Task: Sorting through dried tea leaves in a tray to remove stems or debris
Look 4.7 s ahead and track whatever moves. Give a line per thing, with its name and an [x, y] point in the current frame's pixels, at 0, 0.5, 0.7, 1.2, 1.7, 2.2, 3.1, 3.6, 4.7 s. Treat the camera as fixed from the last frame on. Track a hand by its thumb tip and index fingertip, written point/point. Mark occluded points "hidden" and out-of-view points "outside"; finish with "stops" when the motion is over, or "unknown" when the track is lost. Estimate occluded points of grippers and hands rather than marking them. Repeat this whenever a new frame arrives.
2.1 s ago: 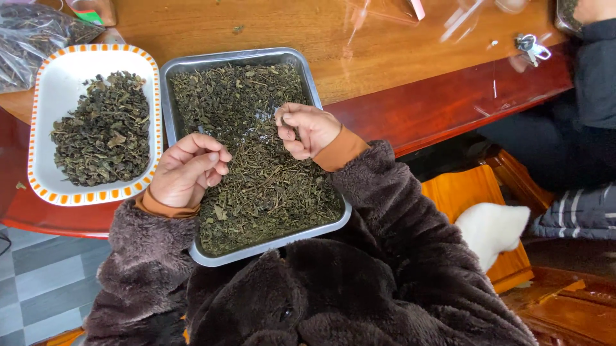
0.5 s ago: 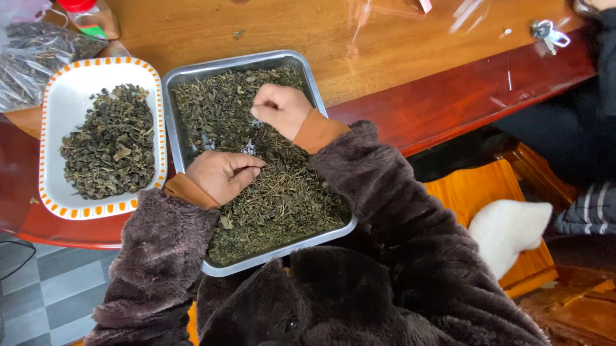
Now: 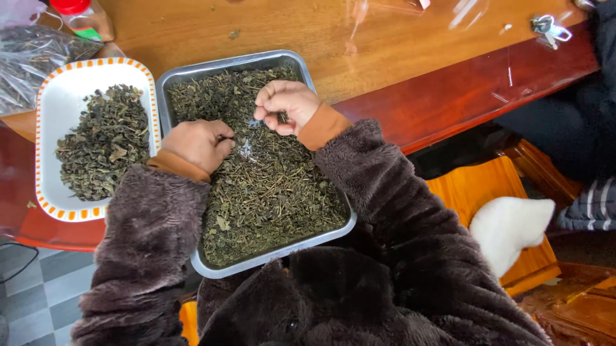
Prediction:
left hand: [230, 141]/[231, 135] [232, 139]/[235, 129] [227, 138]/[232, 128] [228, 138]/[240, 132] [231, 136]/[236, 127] [231, 135]/[236, 122] [233, 136]/[237, 125] [230, 136]/[234, 126] [233, 141]/[235, 136]
right hand: [266, 106]/[261, 103] [260, 123]/[258, 120] [251, 124]/[251, 130] [258, 114]/[252, 110] [260, 115]/[260, 115] [253, 123]/[251, 119] [251, 130]/[251, 121] [254, 101]/[255, 107] [257, 129]/[258, 120]

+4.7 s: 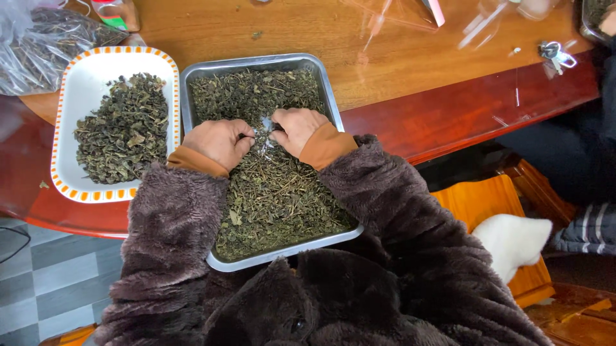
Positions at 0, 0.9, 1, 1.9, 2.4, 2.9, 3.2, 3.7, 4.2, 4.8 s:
left hand: [248, 141]/[250, 137] [247, 131]/[251, 123] [246, 131]/[244, 107] [246, 135]/[245, 110] [246, 136]/[244, 111] [250, 134]/[256, 123] [249, 134]/[250, 118] [249, 137]/[250, 120] [247, 134]/[249, 118] [250, 127]/[245, 126]
right hand: [272, 132]/[274, 123] [287, 100]/[288, 101] [293, 104]/[290, 98] [284, 99]/[271, 100] [276, 129]/[277, 128] [286, 92]/[284, 102] [299, 102]/[290, 97] [285, 130]/[284, 128] [275, 139]/[268, 126] [289, 99]/[289, 102]

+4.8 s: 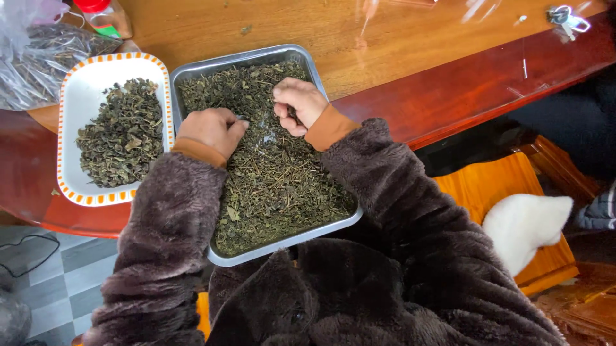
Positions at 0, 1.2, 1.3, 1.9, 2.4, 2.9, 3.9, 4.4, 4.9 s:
small bunch of dried tea leaves: [293, 114] [291, 117] [291, 118] [295, 116] [299, 115] hidden hidden [241, 88] hidden
left hand: [241, 122]/[237, 122] [222, 116]/[219, 109] [223, 117]/[218, 113] [226, 123]/[228, 113] [221, 119]/[229, 111] [239, 127]/[234, 123] [240, 128]/[245, 120] [151, 119]/[141, 93] [36, 108]/[23, 89]
right hand: [275, 90]/[276, 93] [264, 116]/[261, 114] [275, 102]/[273, 99] [253, 142]/[257, 142] [283, 101]/[279, 98] [299, 116]/[301, 120] [286, 119]/[286, 116] [211, 77]/[216, 78] [109, 17]/[130, 39]

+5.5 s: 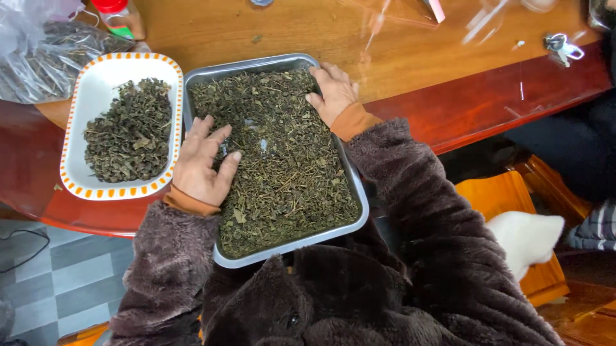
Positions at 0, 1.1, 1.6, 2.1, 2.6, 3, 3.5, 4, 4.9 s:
left hand: [236, 154]/[228, 128] [276, 136]/[275, 137] [265, 105]/[265, 105] [253, 104]/[257, 95] [238, 97]/[247, 91] [236, 98]/[246, 90] [230, 85]/[236, 76] [247, 94]/[250, 87] [254, 127]/[258, 125]
right hand: [311, 98]/[310, 69] [298, 103]/[298, 104] [309, 99]/[302, 100] [292, 133]/[293, 133] [309, 105]/[306, 101] [317, 135]/[313, 134] [283, 136]/[283, 136] [299, 109]/[299, 106] [293, 108]/[295, 111]

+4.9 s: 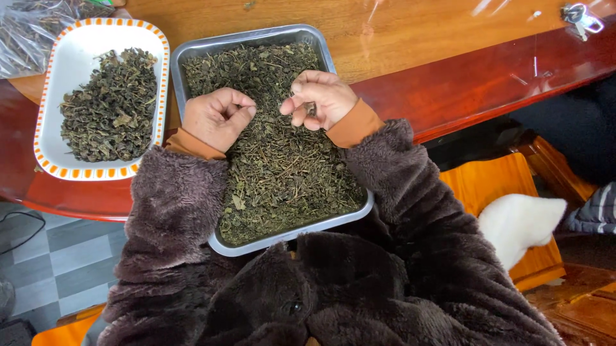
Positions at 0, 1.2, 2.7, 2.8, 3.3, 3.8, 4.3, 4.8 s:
small bunch of dried tea leaves: [310, 109] hidden [302, 105] hidden hidden hidden hidden [291, 114]
left hand: [248, 109]/[252, 105] [249, 116]/[256, 111] [246, 113]/[253, 108] [239, 111]/[247, 112] [253, 122]/[254, 121] [256, 122]/[252, 121] [213, 84]/[215, 86] [199, 85]/[198, 77]
right hand: [292, 87]/[294, 91] [292, 113]/[286, 109] [288, 92]/[284, 86] [291, 94]/[282, 93] [279, 135]/[281, 134] [296, 103]/[293, 104] [279, 122]/[273, 123] [279, 102]/[272, 99]

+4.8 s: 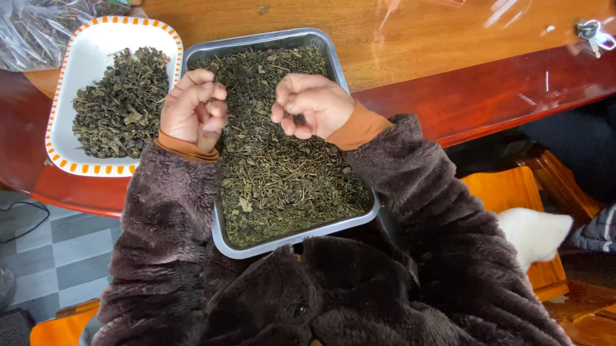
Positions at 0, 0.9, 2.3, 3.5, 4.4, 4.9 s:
left hand: [209, 87]/[208, 78] [217, 85]/[221, 82] [250, 93]/[247, 90] [253, 95]/[250, 94] [262, 129]/[267, 112] [267, 117]/[272, 111]
right hand: [287, 107]/[280, 103] [273, 96]/[271, 99] [259, 120]/[258, 121] [277, 90]/[275, 98] [269, 127]/[270, 117] [272, 119]/[274, 116]

